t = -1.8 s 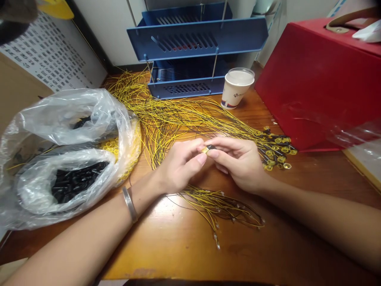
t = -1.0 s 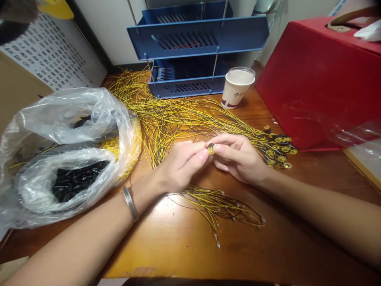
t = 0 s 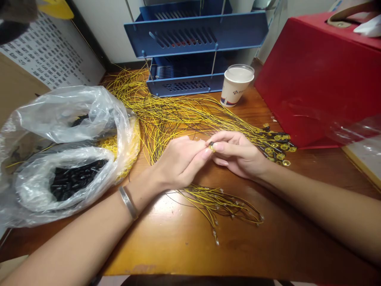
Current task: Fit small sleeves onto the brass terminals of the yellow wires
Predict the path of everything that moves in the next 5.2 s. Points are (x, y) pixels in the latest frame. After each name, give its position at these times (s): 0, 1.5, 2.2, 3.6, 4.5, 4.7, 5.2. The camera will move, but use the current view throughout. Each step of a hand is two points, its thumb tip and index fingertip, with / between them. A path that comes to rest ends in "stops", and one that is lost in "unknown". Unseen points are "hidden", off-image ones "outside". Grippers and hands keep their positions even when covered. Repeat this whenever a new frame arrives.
left hand: (211, 152)/(200, 166) (210, 156)/(201, 166) (213, 159)/(201, 173) (213, 161)/(199, 171) (214, 165)/(206, 171) (215, 165)/(207, 170) (215, 163)/(211, 171)
right hand: (213, 149)/(210, 145) (211, 152)/(207, 147) (212, 155)/(210, 149) (211, 155)/(206, 151) (215, 156)/(209, 151) stops

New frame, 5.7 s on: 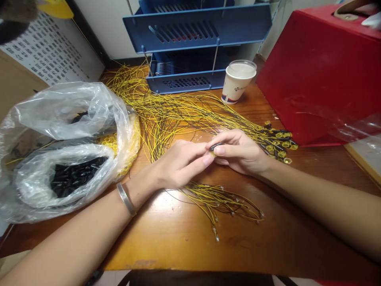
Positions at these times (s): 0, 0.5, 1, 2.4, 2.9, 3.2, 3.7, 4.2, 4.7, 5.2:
left hand: (214, 160)/(204, 172) (212, 160)/(199, 172) (214, 163)/(214, 170) (215, 168)/(212, 172) (215, 168)/(210, 173) (215, 168)/(208, 172) (214, 165)/(209, 172) (212, 167)/(202, 175) (213, 166)/(208, 173) (214, 168)/(214, 172)

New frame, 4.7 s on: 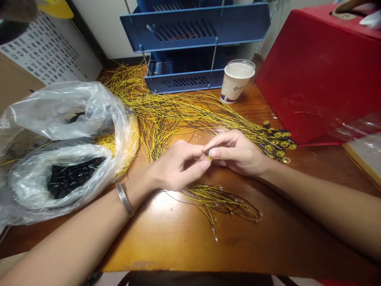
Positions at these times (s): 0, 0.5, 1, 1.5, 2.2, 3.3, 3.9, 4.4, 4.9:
yellow wire with black sleeve and yellow cap: (208, 156) (208, 156) (207, 156) (206, 155) (207, 140) stops
left hand: (212, 166)/(206, 173) (212, 168)/(213, 172) (211, 168)/(204, 176) (212, 168)/(213, 172) (209, 146)/(197, 165) (208, 142)/(206, 157) (207, 147)/(203, 159) (207, 147)/(204, 158) (208, 150)/(205, 159)
right hand: (208, 156)/(202, 152) (208, 158)/(204, 154) (206, 158)/(203, 155) (205, 159)/(201, 155) (208, 140)/(204, 136) (205, 146)/(199, 134) (206, 147)/(196, 140) stops

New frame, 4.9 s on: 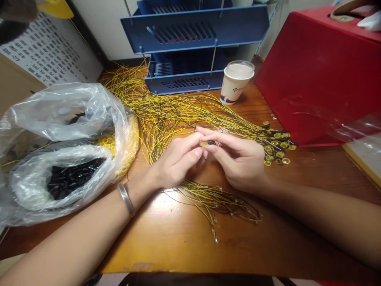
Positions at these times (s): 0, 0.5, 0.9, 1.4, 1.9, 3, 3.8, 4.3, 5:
left hand: (208, 151)/(205, 160) (206, 147)/(206, 159) (207, 147)/(203, 159) (207, 146)/(202, 160) (207, 147)/(204, 162) (208, 143)/(198, 163) (208, 143)/(200, 165) (207, 141)/(198, 165) (206, 140)/(198, 159)
right hand: (207, 147)/(197, 140) (208, 146)/(197, 136) (206, 147)/(197, 136) (207, 144)/(198, 136) (206, 143)/(197, 140) (205, 143)/(198, 132) (210, 140)/(205, 137) (208, 142)/(205, 139) (206, 142)/(200, 136)

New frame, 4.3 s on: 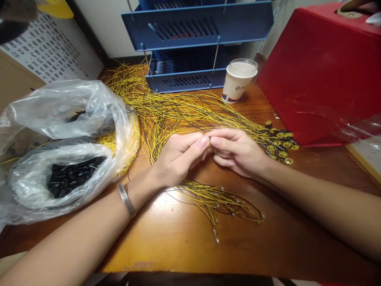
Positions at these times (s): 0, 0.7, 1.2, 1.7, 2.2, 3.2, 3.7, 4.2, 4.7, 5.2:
left hand: (210, 140)/(200, 164) (209, 139)/(200, 159) (210, 142)/(202, 158) (214, 143)/(201, 160) (212, 144)/(204, 160) (209, 140)/(206, 147) (208, 140)/(199, 154) (208, 139)/(201, 153) stops

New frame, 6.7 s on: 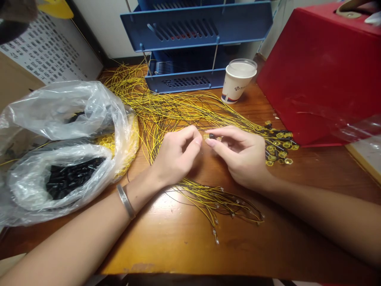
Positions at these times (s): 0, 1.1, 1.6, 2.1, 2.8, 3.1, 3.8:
left hand: (203, 139)/(197, 153) (199, 139)/(186, 150) (207, 140)/(198, 157) (207, 139)/(197, 156) (206, 140)/(196, 155) (205, 141)/(197, 155) (212, 139)/(199, 152)

